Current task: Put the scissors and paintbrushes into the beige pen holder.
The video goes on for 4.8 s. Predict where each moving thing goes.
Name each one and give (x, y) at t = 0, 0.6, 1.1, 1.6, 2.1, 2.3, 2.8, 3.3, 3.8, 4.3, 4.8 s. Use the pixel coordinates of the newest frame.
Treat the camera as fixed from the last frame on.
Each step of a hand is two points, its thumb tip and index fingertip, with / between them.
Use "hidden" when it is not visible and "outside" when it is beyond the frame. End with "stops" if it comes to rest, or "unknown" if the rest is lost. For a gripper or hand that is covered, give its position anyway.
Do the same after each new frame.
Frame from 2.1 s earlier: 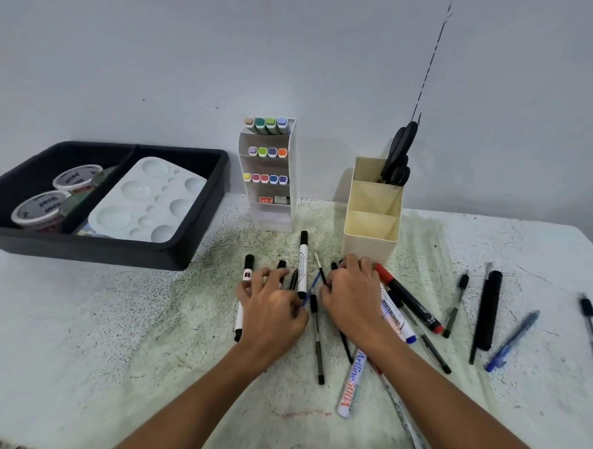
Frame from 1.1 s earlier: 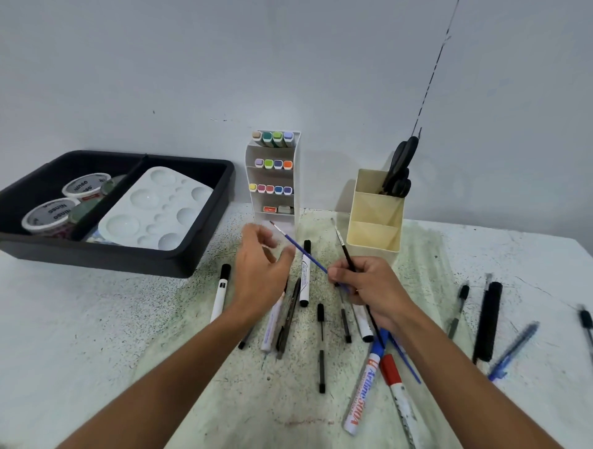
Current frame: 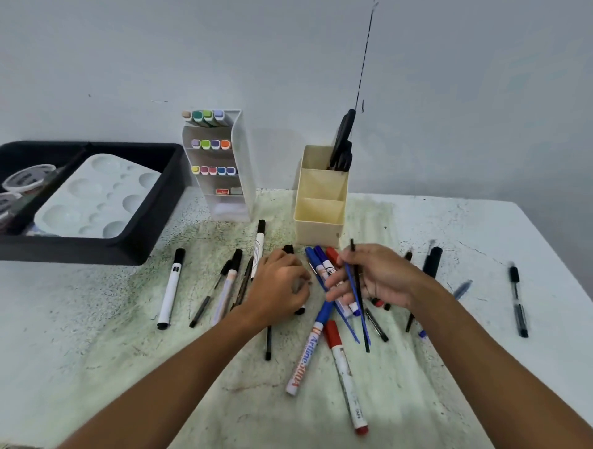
bunch of blue and black paintbrushes: (357, 292) (376, 286) (369, 288) (377, 256) (461, 251) (486, 257) (483, 255) (465, 214) (409, 187) (358, 166) (336, 104)
left hand: (309, 282)/(306, 283) (328, 276)/(312, 254) (310, 271)/(310, 275) (367, 247)/(368, 247) (405, 262)/(402, 261) (435, 253)/(426, 249) (453, 234)/(454, 239) (440, 203)/(432, 214) (355, 187)/(383, 202) (336, 208)/(342, 220) (305, 203)/(291, 180)
right hand: (340, 256)/(336, 266) (358, 256)/(355, 268) (354, 257)/(351, 266) (362, 235)/(363, 242) (467, 217)/(455, 225) (493, 226)/(478, 232) (487, 229)/(473, 232) (482, 187)/(472, 189) (423, 162)/(412, 155) (354, 149)/(345, 157) (327, 95)/(328, 106)

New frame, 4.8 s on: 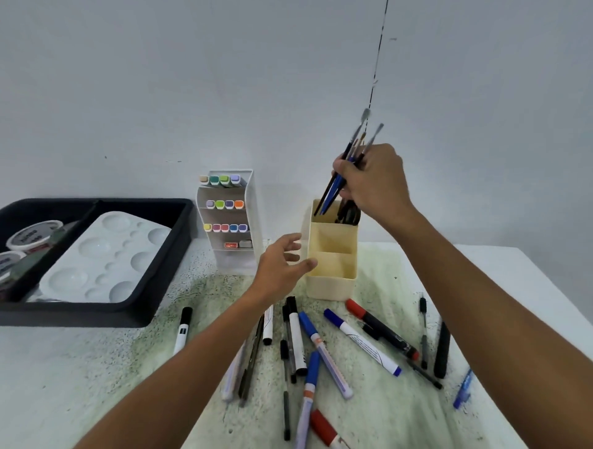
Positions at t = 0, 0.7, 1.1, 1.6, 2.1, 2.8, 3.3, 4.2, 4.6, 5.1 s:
bunch of blue and black paintbrushes: (347, 169) (313, 205) stops
white marker with dark blue cap: (362, 343) (362, 343) (362, 343) (355, 335) (363, 306) (323, 239) stops
blue-capped marker with orange band: (325, 355) (325, 355) (325, 355) (329, 365) (323, 305) (313, 240) (317, 244) stops
black marker with red cap: (382, 330) (382, 330) (382, 330) (382, 330) (382, 330) (382, 330) (382, 330) (377, 313) (370, 229) (347, 237)
white marker with black cap: (296, 336) (296, 336) (296, 336) (296, 336) (296, 336) (296, 336) (296, 336) (299, 323) (338, 231) (334, 237)
left hand: (317, 259)/(302, 235) (311, 276)/(303, 250) (296, 305)/(299, 280) (332, 329)/(298, 320) (326, 288)/(317, 284) (315, 248)/(314, 240) (299, 260)/(294, 246) (308, 300)/(306, 282) (334, 232)/(332, 210) (334, 240)/(335, 227)
right hand: (338, 161)/(339, 170) (304, 208)/(323, 218) (316, 237)/(310, 228) (338, 321)/(337, 311) (357, 279)/(355, 266) (326, 245)/(323, 238) (334, 245)/(330, 236) (355, 295)/(351, 281) (372, 223)/(382, 212) (345, 246)/(344, 237)

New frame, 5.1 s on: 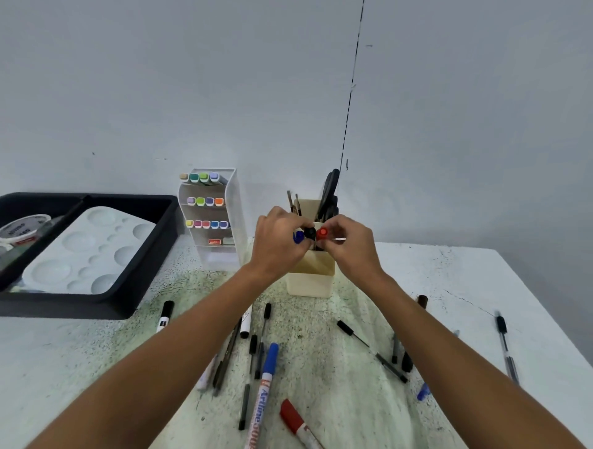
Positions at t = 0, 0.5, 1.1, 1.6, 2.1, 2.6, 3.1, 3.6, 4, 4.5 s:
blue-capped Artline 500A marker: (262, 396) (262, 396) (262, 396) (274, 405) (277, 370) (295, 204) (292, 209) (295, 223) stops
all-black marker: (414, 333) (414, 333) (414, 333) (418, 337) (415, 325) (374, 219) (337, 228) (334, 232) (333, 239) (334, 241)
left hand: (311, 238)/(312, 225) (307, 250)/(309, 230) (299, 322)/(294, 316) (287, 369)/(280, 339) (284, 336)/(284, 311) (291, 196)/(279, 169) (291, 207)/(292, 189) (291, 221)/(296, 208) (284, 219)/(297, 212) (278, 221)/(288, 208)
right hand: (321, 244)/(320, 234) (322, 246)/(319, 237) (391, 291)/(384, 287) (406, 308)/(425, 290) (405, 297)/(404, 280) (371, 210)/(378, 194) (337, 225)/(338, 211) (329, 234)/(331, 229) (328, 237)/(330, 228) (333, 236)/(338, 225)

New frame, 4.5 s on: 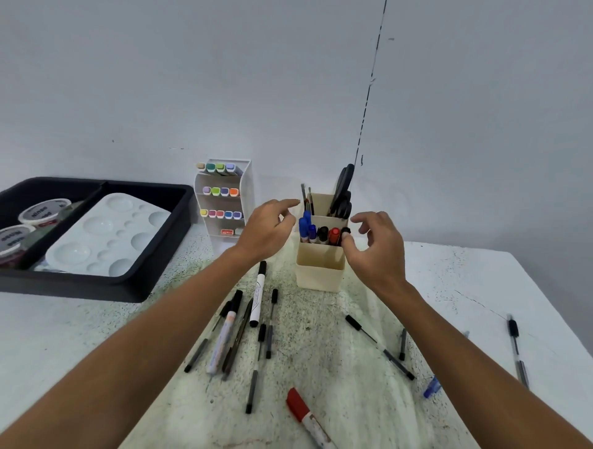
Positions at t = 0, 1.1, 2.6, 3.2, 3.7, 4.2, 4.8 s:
pale lilac marker with black cap: (224, 332) (213, 335) (314, 211) (314, 220) stops
white line-patterned marker with black cap: (258, 293) (259, 300) (328, 213) (322, 223) (323, 221) stops
white marker with black cap and black label: (173, 322) (173, 322) (173, 322) (173, 322) (173, 322) (165, 335) (240, 279)
white marker with red cap: (313, 424) (313, 424) (313, 424) (313, 424) (313, 424) outside (291, 329)
left hand: (290, 213)/(300, 202) (238, 317)/(242, 291) (312, 213)/(322, 201) (304, 219)/(318, 205) (232, 247)/(244, 240) (186, 303)/(185, 280) (246, 246)/(251, 227)
right hand: (345, 231)/(350, 220) (253, 274)/(255, 259) (333, 209)/(326, 204) (341, 220)/(319, 219) (294, 244)/(280, 237) (285, 415)/(288, 381) (288, 284)/(282, 277)

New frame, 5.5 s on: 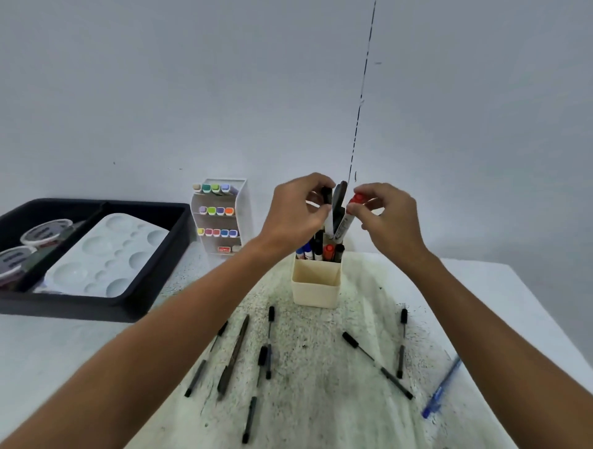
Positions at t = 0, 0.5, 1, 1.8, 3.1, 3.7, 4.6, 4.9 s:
white marker with black cap and black label: (328, 213) (331, 230) stops
white marker with red cap: (348, 218) (344, 228) (341, 236) hidden hidden hidden hidden hidden
bunch of ballpoint pens: hidden hidden hidden (266, 367) (339, 376) (335, 379) stops
left hand: (325, 207)/(333, 190) (328, 229)/(336, 216) (322, 230)/(332, 226) (234, 311)/(228, 292) (337, 365)/(325, 325) (337, 421)/(331, 345) (329, 432)/(332, 339) (327, 431)/(327, 340)
right hand: (350, 205)/(351, 193) (342, 232)/(341, 226) (363, 239)/(339, 233) (427, 317)/(448, 309) (342, 349)/(336, 325) (348, 353)/(342, 320) (340, 370)/(343, 326) (344, 375)/(341, 349)

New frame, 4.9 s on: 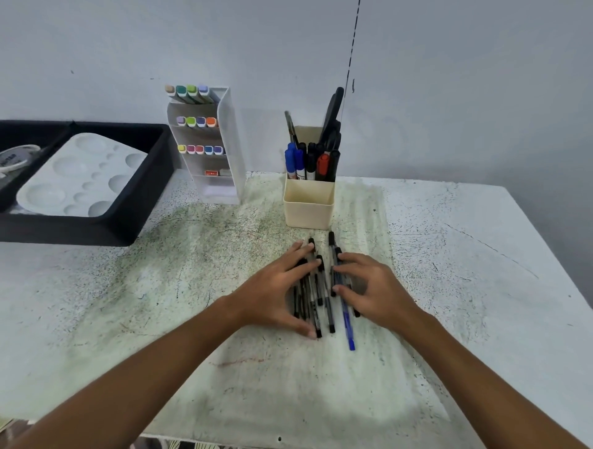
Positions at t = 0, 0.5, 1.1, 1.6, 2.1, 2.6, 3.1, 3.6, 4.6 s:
bunch of ballpoint pens: (324, 289) (320, 287) (317, 282) (324, 276) (314, 274) (307, 266) (312, 271) (313, 269) (329, 207)
left hand: (318, 330)/(318, 256) (310, 316)/(302, 253) (292, 264)/(296, 251) (283, 266)/(282, 250) (266, 267)/(276, 253) (274, 273)/(268, 242) (273, 273)/(271, 255) (274, 273)/(273, 258) (272, 216)/(314, 216)
right hand: (334, 286)/(332, 264) (296, 291)/(325, 258) (298, 296)/(326, 264) (303, 275)/(317, 254) (284, 279)/(308, 252) (286, 269)/(306, 252) (296, 264)/(305, 254) (300, 260)/(308, 257) (303, 204)/(311, 183)

